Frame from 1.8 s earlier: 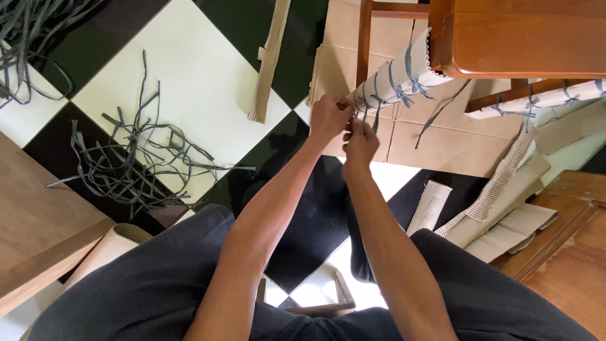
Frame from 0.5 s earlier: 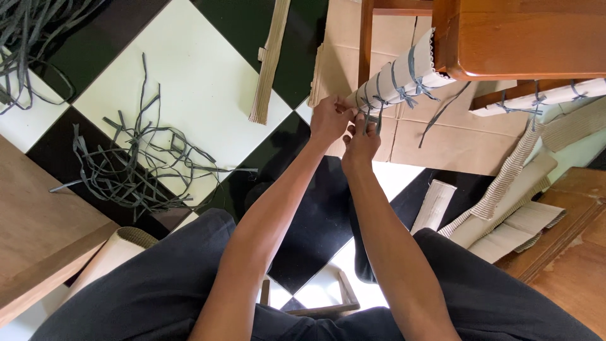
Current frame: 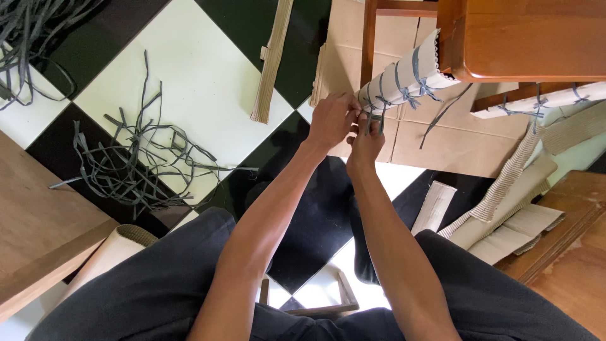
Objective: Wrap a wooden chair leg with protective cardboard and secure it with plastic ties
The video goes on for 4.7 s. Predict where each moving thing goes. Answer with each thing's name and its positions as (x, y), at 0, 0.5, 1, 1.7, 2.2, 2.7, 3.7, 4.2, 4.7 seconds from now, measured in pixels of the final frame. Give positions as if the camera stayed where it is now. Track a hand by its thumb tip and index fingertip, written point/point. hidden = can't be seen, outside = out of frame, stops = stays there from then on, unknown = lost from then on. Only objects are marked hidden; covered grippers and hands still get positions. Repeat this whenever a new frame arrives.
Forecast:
dark grey plastic tie: hidden hidden hidden hidden (195, 131) (177, 141) (372, 173) hidden hidden
left hand: (356, 113)/(356, 111) (357, 106)/(355, 104) (358, 105)/(357, 101) (197, 9)/(193, 14) (202, 126)/(197, 123) (168, 132)/(166, 121) (192, 148)/(180, 132) (359, 115)/(357, 98) (348, 96)/(353, 96)
right hand: (363, 113)/(359, 117) (365, 116)/(360, 115) (366, 118)/(360, 115) (341, 152)/(339, 149) (326, 163)/(324, 159) (301, 159)/(298, 154) (397, 145)/(390, 140) (385, 109)/(376, 110) (372, 116)/(368, 108)

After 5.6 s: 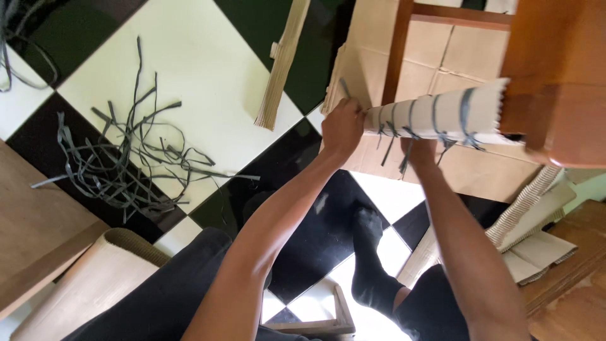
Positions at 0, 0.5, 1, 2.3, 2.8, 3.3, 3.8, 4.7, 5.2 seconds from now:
dark grey plastic tie: (354, 104) (357, 128) (354, 130) (356, 131) (359, 131) (359, 129) (354, 129) (360, 124) (364, 123)
left hand: (362, 111)/(360, 111) (347, 128)/(347, 133) (341, 137)/(344, 139) (347, 130)/(338, 130) (353, 130)/(351, 128) (362, 131)/(355, 134) (347, 119)/(344, 125) (345, 103)/(347, 112) (346, 99)/(346, 109)
right hand: (384, 136)/(388, 129) (377, 148)/(377, 136) (366, 144)/(364, 138) (358, 142)/(359, 140) (358, 146)/(358, 144) (359, 146)/(356, 146) (361, 146)/(361, 146) (369, 143)/(363, 143) (375, 141)/(367, 141)

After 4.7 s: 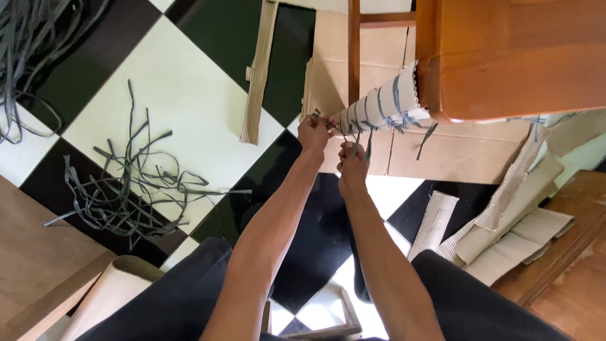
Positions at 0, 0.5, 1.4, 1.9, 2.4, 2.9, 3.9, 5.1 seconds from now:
left hand: (321, 114)/(324, 121) (321, 110)/(323, 119) (339, 131)/(338, 129) (341, 137)/(340, 132) stops
right hand: (348, 145)/(343, 145) (353, 142)/(346, 143) (340, 141)/(336, 143) (347, 143)/(365, 139) (347, 145)/(344, 141) (352, 139)/(349, 137) (350, 138)/(348, 134) (347, 138)/(345, 139)

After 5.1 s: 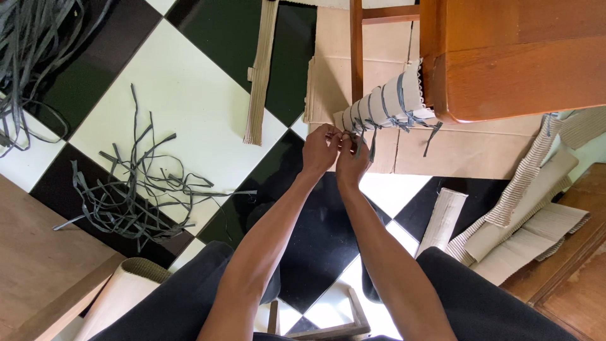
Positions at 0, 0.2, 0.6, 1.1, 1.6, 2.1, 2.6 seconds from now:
dark grey plastic tie: (343, 133) (343, 132) (343, 131) (345, 126) (353, 123) stops
left hand: (338, 136)/(338, 135) (336, 133)/(337, 134) (335, 129)/(335, 129) (330, 123)/(329, 122) (245, 73)/(242, 66) (166, 125)/(169, 116) (206, 135)/(205, 133)
right hand: (347, 137)/(345, 138) (351, 138)/(348, 137) (352, 141)/(348, 140) (347, 145)/(349, 145) (459, 108)/(461, 108) outside outside

